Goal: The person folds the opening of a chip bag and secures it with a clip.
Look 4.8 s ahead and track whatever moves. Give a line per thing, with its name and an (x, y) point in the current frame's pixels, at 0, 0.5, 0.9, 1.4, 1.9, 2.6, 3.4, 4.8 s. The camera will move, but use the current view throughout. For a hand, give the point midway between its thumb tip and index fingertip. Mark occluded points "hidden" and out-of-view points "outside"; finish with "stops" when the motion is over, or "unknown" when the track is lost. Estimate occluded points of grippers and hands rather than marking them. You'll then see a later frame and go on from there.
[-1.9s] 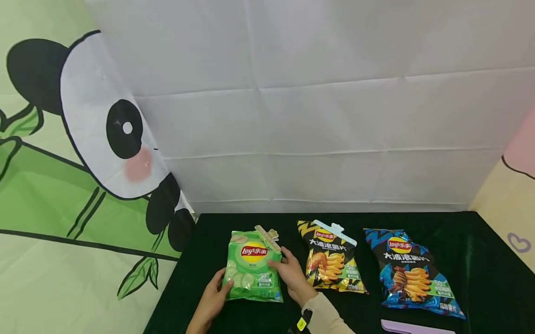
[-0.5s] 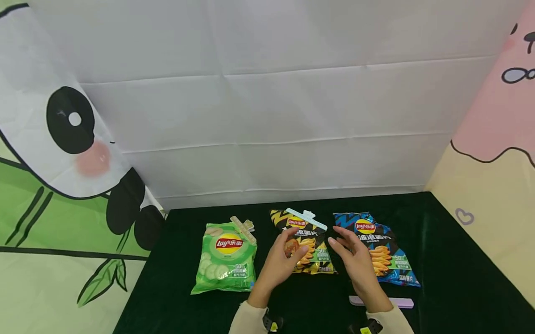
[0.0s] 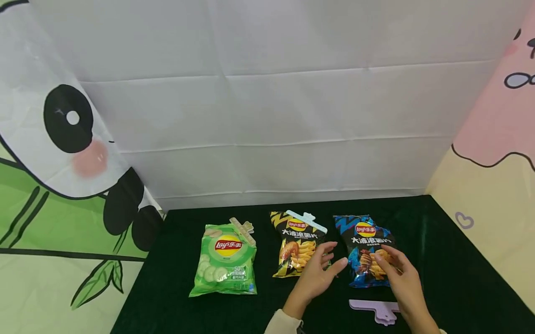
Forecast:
blue and black Lay's chip bag: (369, 250) (369, 250) (372, 249) (370, 250) (374, 249) (340, 252) (288, 284) (277, 301)
left hand: (332, 249) (347, 257) (350, 262) (354, 266) (355, 264) (316, 269) (259, 296) (235, 235)
right hand: (371, 247) (390, 252) (389, 257) (389, 256) (394, 257) (357, 266) (309, 295) (295, 278)

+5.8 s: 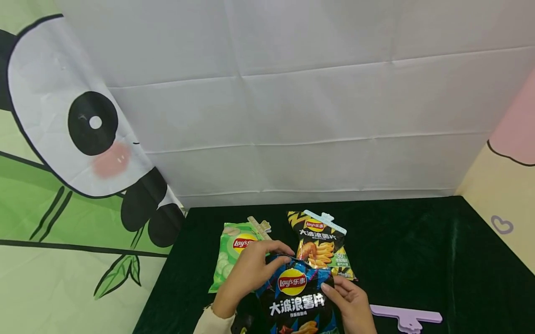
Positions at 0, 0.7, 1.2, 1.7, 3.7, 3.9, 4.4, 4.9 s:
purple bag clip: (407, 316) (407, 316) (407, 316) (407, 316) (404, 315) (406, 316) (392, 299) (381, 280)
right hand: (315, 278) (320, 279) (322, 285) (323, 285) (407, 319) (402, 326) (393, 308) (378, 284)

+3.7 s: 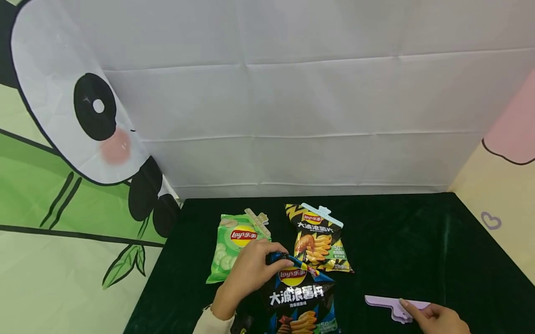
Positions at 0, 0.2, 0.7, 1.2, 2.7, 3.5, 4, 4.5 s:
purple bag clip: (399, 306) (400, 307) (388, 291) (379, 273) (312, 269) stops
right hand: (400, 309) (395, 316) (387, 299) (374, 276) (310, 259) (303, 262) (317, 269) (307, 306)

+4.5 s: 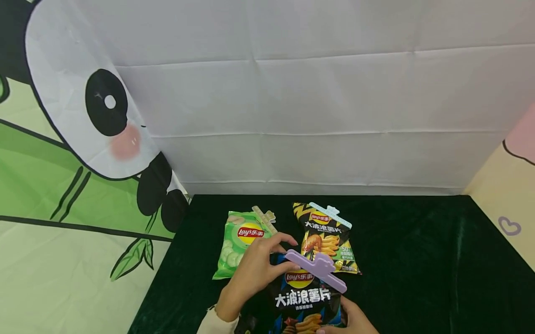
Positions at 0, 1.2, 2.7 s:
blue and black Lay's chip bag: (303, 301) (341, 261) (390, 245)
purple bag clip: (317, 269) (364, 236) (400, 223)
left hand: (290, 253) (308, 269) (376, 259)
right hand: (313, 307) (347, 278) (407, 252)

